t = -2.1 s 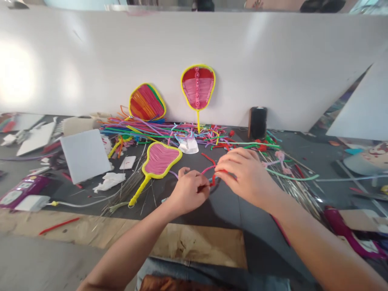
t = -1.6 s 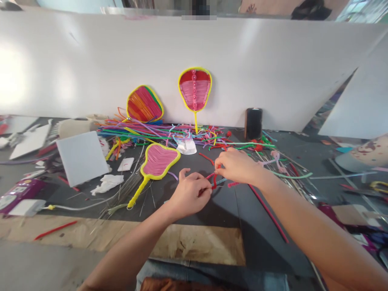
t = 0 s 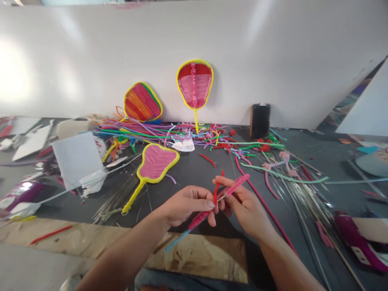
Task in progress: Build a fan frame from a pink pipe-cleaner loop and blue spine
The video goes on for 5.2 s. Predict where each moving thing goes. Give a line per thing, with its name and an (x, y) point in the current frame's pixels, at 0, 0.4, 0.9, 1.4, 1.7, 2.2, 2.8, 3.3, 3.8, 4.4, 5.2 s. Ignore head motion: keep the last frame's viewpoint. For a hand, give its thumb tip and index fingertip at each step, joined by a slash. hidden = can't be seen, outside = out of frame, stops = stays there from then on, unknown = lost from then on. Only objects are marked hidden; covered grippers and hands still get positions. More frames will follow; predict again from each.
pink pipe-cleaner fan frame with blue spine: (212, 204) (207, 195) (206, 191) (210, 192) (212, 191) (208, 192) (214, 209) (212, 202) (204, 192) (211, 190) (212, 209)
red pipe cleaner: (216, 190) (211, 189) (217, 188) (217, 196) (220, 195) (207, 178) (212, 189) (215, 195) (216, 190) (219, 197) (216, 184)
left hand: (217, 204)/(214, 212) (212, 193)/(210, 200) (210, 187)/(208, 194) (214, 200)/(214, 205) (210, 205)/(214, 213) (210, 193)/(213, 196) (221, 203)/(218, 215) (220, 200)/(216, 206) (214, 190)/(211, 195) (214, 203)/(216, 211) (225, 195)/(221, 212)
right hand: (223, 190)/(214, 180) (223, 195)/(217, 183) (232, 190)/(224, 191) (226, 191)/(220, 194) (224, 186)/(222, 192) (233, 164)/(228, 155) (223, 196)/(217, 180) (224, 194)/(216, 190) (230, 198)/(220, 197) (220, 186)/(217, 190) (225, 190)/(218, 172)

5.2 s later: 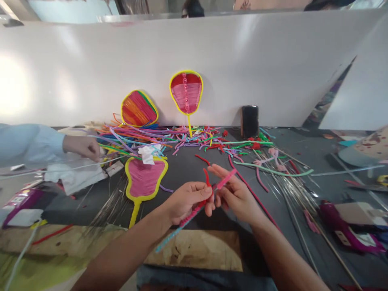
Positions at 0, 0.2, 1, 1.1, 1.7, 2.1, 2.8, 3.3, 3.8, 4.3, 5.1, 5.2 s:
pink pipe-cleaner fan frame with blue spine: (205, 202) (209, 204) (206, 195) (205, 194) (202, 201) (208, 204) (205, 198) (210, 202) (208, 200) (206, 196) (199, 197) (198, 198)
red pipe cleaner: (207, 179) (213, 188) (210, 184) (210, 184) (211, 188) (215, 191) (198, 181) (208, 187) (209, 190) (208, 185) (203, 187) (203, 187)
left hand: (215, 188)/(213, 203) (219, 192)/(215, 208) (207, 184)/(206, 190) (207, 183)/(205, 190) (213, 187)/(209, 195) (219, 196)/(214, 204) (211, 185)/(217, 202) (216, 193)/(219, 211) (213, 196)/(217, 202) (212, 191)/(211, 196) stops
right hand: (217, 185)/(210, 169) (216, 187)/(207, 178) (218, 186)/(215, 186) (219, 186)/(215, 186) (220, 184)/(212, 187) (216, 177)/(216, 183) (216, 183)/(207, 175) (217, 184)/(208, 174) (214, 184)/(209, 184) (215, 184)/(211, 184) (213, 187)/(206, 192) (211, 185)/(207, 190)

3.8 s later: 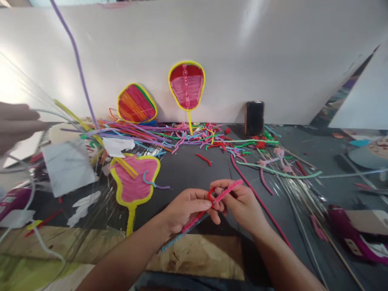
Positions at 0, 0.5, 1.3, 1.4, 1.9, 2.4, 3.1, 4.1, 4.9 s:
pink pipe-cleaner fan frame with blue spine: (209, 207) (207, 202) (199, 203) (198, 204) (200, 203) (203, 201) (197, 195) (201, 215) (198, 203)
red pipe cleaner: (210, 195) (209, 190) (204, 192) (204, 192) (205, 189) (208, 191) (204, 189) (207, 198) (206, 190)
left hand: (214, 203)/(219, 209) (213, 198)/(212, 202) (212, 195)/(207, 198) (213, 197)/(210, 200) (211, 198)/(208, 201) (211, 202)/(210, 207) (209, 192)/(207, 195) (213, 211)/(214, 218) (204, 191)/(202, 197)
right hand: (216, 189)/(210, 188) (217, 188)/(212, 188) (214, 193)/(207, 197) (212, 190)/(207, 195) (214, 170)/(211, 170) (212, 187)/(204, 180) (218, 193)/(208, 195) (211, 187)/(202, 182) (211, 188)/(210, 192)

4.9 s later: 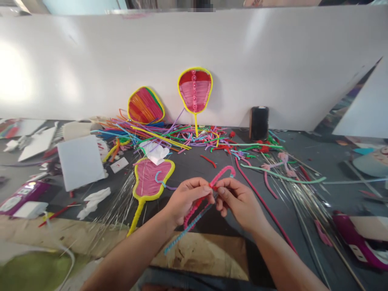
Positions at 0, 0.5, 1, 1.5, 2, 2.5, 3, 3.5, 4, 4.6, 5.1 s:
pink pipe-cleaner fan frame with blue spine: (206, 200) (204, 202) (203, 208) (207, 198) (216, 185) (213, 192) (209, 188) (216, 207) (216, 200) stops
red pipe cleaner: (213, 188) (215, 189) (215, 190) (212, 182) (221, 185) (222, 187) (217, 181) (220, 188) (222, 187) (224, 191) (223, 190)
left hand: (212, 189)/(210, 194) (217, 191)/(212, 198) (221, 196)/(220, 202) (218, 185)/(216, 195) (219, 191)/(220, 200) (220, 193)/(223, 203) (217, 184)/(219, 189) (222, 190)/(220, 199) (225, 190)/(223, 186) (225, 192)/(225, 193) (225, 189)/(222, 194)
right hand: (219, 186)/(217, 190) (223, 186)/(218, 191) (219, 183)/(218, 189) (232, 181)/(229, 183) (223, 183)/(225, 189) (224, 185)/(222, 185) (223, 188)/(217, 183) (230, 188)/(225, 187) (232, 187)/(225, 189) (231, 186)/(229, 180) (234, 189)/(225, 190)

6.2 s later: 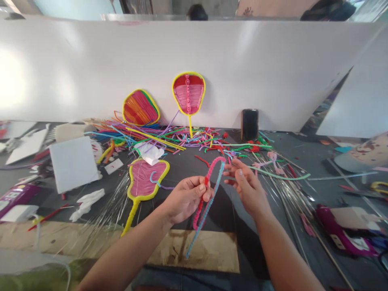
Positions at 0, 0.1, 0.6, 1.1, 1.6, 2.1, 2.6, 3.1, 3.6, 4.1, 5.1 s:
pink pipe-cleaner fan frame with blue spine: (209, 192) (212, 188) (218, 186) (219, 181) (219, 181) (218, 180) (206, 185) (211, 192) (206, 203) (202, 201) (201, 213)
red pipe cleaner: (206, 184) (205, 182) (199, 177) (198, 177) (197, 179) (196, 178) (203, 176) (217, 187) (211, 192) (208, 191) (206, 195)
left hand: (209, 186)/(206, 190) (208, 186)/(205, 189) (202, 179)/(203, 177) (195, 168)/(195, 167) (195, 168)/(193, 166) (197, 169)/(196, 165) (205, 179)/(208, 181) (219, 192)/(219, 200) (214, 194)/(213, 205) (212, 192)/(210, 203) (215, 199)/(213, 203)
right hand: (238, 170)/(233, 161) (233, 171)/(227, 165) (217, 184)/(215, 189) (221, 180)/(220, 188) (222, 179)/(220, 185) (223, 178)/(217, 180) (246, 169)/(250, 163) (217, 189)/(215, 192) (215, 194)/(215, 202) (221, 191)/(216, 187) (216, 191)/(212, 193)

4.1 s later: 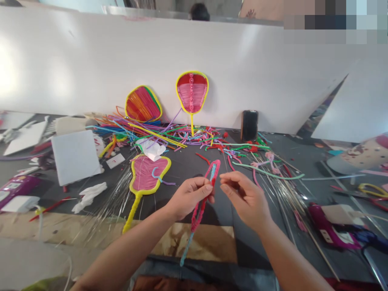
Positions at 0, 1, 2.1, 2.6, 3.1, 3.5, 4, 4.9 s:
pink pipe-cleaner fan frame with blue spine: (205, 194) (204, 205) (209, 191) (198, 172) (216, 163) (215, 164) (220, 168) (230, 172)
red pipe cleaner: (211, 185) (208, 189) (207, 182) (186, 160) (197, 161) (198, 163) (203, 162) (208, 167)
left hand: (215, 185)/(212, 196) (217, 192)/(215, 197) (209, 188)/(208, 186) (191, 165)/(188, 165) (207, 179)/(203, 167) (215, 189)/(213, 188) (217, 192)/(214, 192) (223, 200)/(219, 202)
right hand: (223, 185)/(218, 181) (219, 184)/(214, 187) (217, 176)/(207, 173) (232, 167)/(232, 160) (221, 177)/(219, 175) (230, 171)/(224, 168) (233, 168)/(231, 169) (242, 169)/(234, 165)

